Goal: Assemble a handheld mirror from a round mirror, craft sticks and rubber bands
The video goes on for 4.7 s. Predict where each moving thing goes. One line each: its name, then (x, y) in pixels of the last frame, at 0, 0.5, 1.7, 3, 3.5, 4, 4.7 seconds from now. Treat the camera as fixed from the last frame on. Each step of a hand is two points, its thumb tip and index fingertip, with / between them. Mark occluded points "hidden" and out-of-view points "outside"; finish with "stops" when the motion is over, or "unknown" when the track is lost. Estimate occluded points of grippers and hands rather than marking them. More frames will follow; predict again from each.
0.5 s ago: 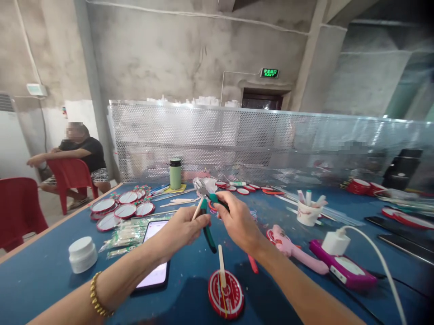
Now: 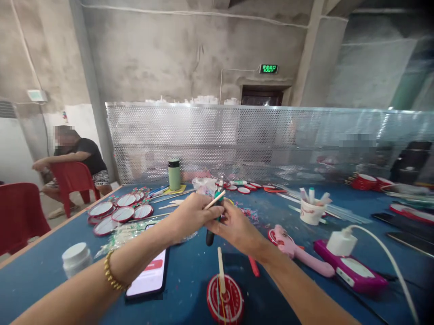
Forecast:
green-handled cutting pliers: (214, 217) (220, 216) (215, 221) (204, 229) (206, 225) (206, 225) (207, 219)
thin wooden stick: (215, 200) (198, 198) (201, 206) hidden hidden hidden hidden
left hand: (227, 210)/(220, 221) (192, 201)/(197, 207) (199, 210)/(205, 212) (189, 210)/(190, 213) (193, 213)/(194, 215) (194, 216)/(193, 215) (189, 204)/(192, 204)
right hand: (206, 221)/(205, 208) (220, 219)/(215, 222) (216, 236)/(207, 233) (201, 229)/(198, 232) (204, 228)/(202, 231) (205, 230)/(202, 232) (207, 223)/(201, 220)

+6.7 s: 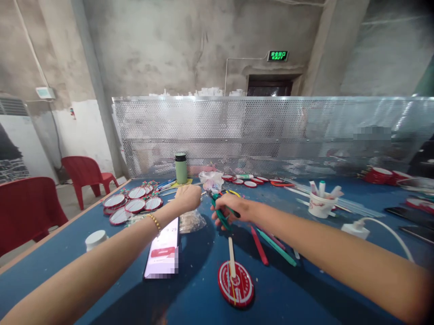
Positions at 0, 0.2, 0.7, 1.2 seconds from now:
green-handled cutting pliers: (220, 208) (232, 193) (245, 178) (250, 196)
left hand: (197, 197)/(197, 198) (194, 193)/(193, 196) (210, 204)/(213, 205) (217, 201)/(218, 203)
right hand: (215, 209)/(213, 208) (228, 194)/(224, 193) (241, 181)/(248, 185) (249, 196)/(254, 194)

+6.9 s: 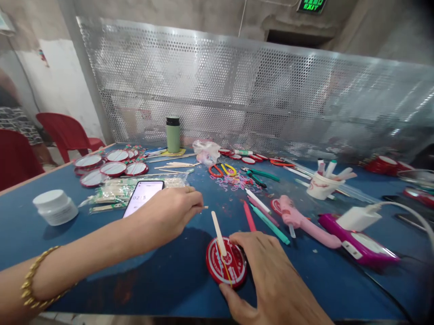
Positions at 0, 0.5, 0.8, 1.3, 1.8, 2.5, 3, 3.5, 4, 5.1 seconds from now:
pink hot glue gun: (296, 218) (296, 218) (296, 218) (295, 218) (280, 213) (256, 205) stops
left hand: (201, 206)/(200, 213) (199, 212)/(199, 221) (195, 212)/(198, 220) (200, 209)/(200, 217) (201, 210)/(201, 218) (196, 201)/(196, 207) (194, 204)/(194, 212) stops
right hand: (230, 272)/(228, 248) (328, 237)/(320, 227) (313, 229)/(308, 221) (303, 225)/(305, 230) unknown

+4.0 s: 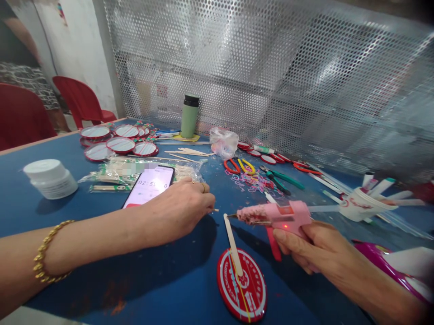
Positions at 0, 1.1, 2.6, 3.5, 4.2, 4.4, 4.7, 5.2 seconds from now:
pink hot glue gun: (283, 217) (285, 219) (324, 217) (324, 225) (324, 226) (324, 227) (326, 226) (328, 227)
thin wooden stick: (216, 210) (219, 210) (227, 218) stops
left hand: (210, 208)/(206, 215) (209, 206)/(210, 215) (222, 215)/(216, 222) (224, 216)/(218, 224) (223, 216)/(219, 224) (225, 217)/(218, 223) (224, 206)/(221, 210) (225, 218)/(232, 222)
right hand: (272, 230)/(287, 258) (272, 233)/(285, 257) (301, 226)/(318, 263) (304, 241)/(306, 268) (300, 242)/(303, 269) (301, 242)/(303, 270) (303, 241)/(306, 271) (305, 245)/(309, 274)

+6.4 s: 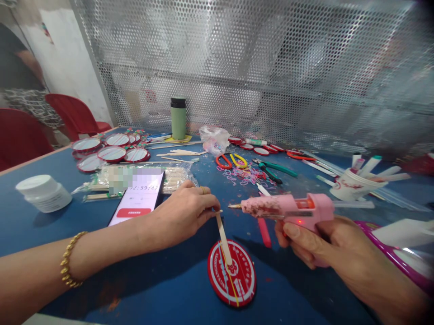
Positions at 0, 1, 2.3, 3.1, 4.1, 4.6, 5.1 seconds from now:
pink hot glue gun: (297, 209) (300, 205) (329, 230) hidden (343, 239) stops
left hand: (217, 211)/(220, 214) (211, 202)/(218, 200) (205, 216)/(210, 221) (201, 212)/(210, 221) (203, 214)/(208, 221) (204, 215)/(214, 207) (199, 210)/(208, 203)
right hand: (282, 225)/(292, 254) (287, 222)/(303, 253) (350, 247)/(338, 244) (286, 230)/(293, 239) (254, 216)/(241, 224) (234, 286)/(238, 233) (219, 257)/(236, 230)

